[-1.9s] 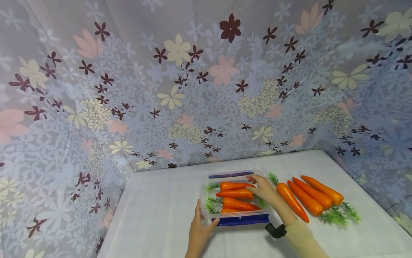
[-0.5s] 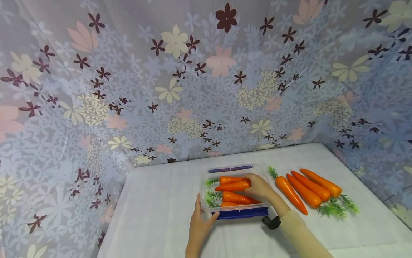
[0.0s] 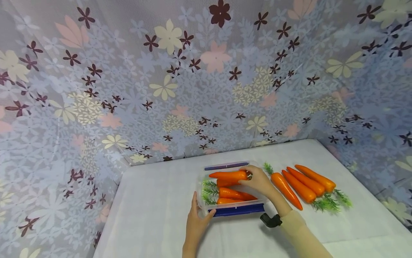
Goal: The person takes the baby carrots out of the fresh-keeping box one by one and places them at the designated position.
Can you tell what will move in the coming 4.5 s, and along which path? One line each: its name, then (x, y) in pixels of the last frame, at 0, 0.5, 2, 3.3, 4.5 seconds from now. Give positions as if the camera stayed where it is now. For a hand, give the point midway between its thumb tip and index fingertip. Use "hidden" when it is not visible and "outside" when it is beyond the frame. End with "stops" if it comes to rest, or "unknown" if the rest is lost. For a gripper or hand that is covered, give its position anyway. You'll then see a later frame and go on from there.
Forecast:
orange toy carrot with green leaves: (230, 176) (249, 161) (296, 185) (288, 186) (292, 188)
right hand: (243, 175) (263, 164) (305, 187) (290, 176) (237, 184)

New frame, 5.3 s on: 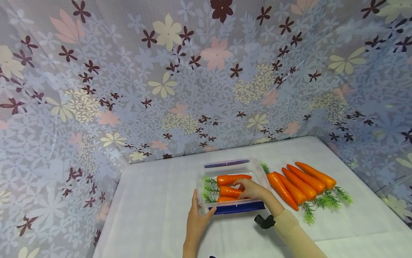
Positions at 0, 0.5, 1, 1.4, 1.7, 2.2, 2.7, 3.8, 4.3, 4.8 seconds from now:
orange toy carrot with green leaves: (234, 192) (233, 186) (233, 177) (253, 162) (278, 159) (295, 175) (295, 175) (282, 174) stops
right hand: (239, 192) (240, 187) (242, 178) (259, 164) (285, 162) (301, 178) (301, 178) (254, 170) (231, 184) (232, 195)

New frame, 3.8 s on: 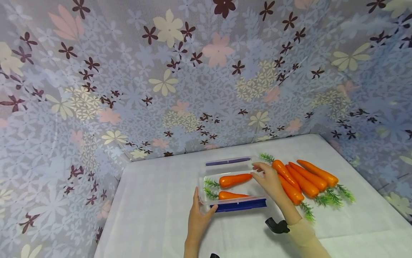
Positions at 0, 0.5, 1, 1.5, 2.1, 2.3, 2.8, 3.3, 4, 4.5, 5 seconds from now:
orange toy carrot with green leaves: (233, 196) (233, 196) (233, 196) (231, 197) (230, 192) (230, 186) (249, 153) (284, 168) (286, 179) (293, 180) (293, 180)
right hand: (255, 168) (232, 182) (234, 193) (238, 194) (232, 189) (232, 183) (253, 152) (287, 165) (290, 168) (249, 164) (234, 172)

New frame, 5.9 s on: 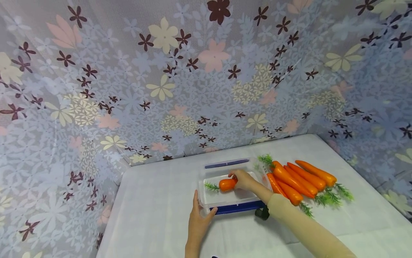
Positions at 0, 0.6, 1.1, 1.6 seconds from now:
orange toy carrot with green leaves: (232, 184) (227, 176) (252, 159) (280, 175)
right hand: (237, 182) (231, 176) (256, 158) (284, 174)

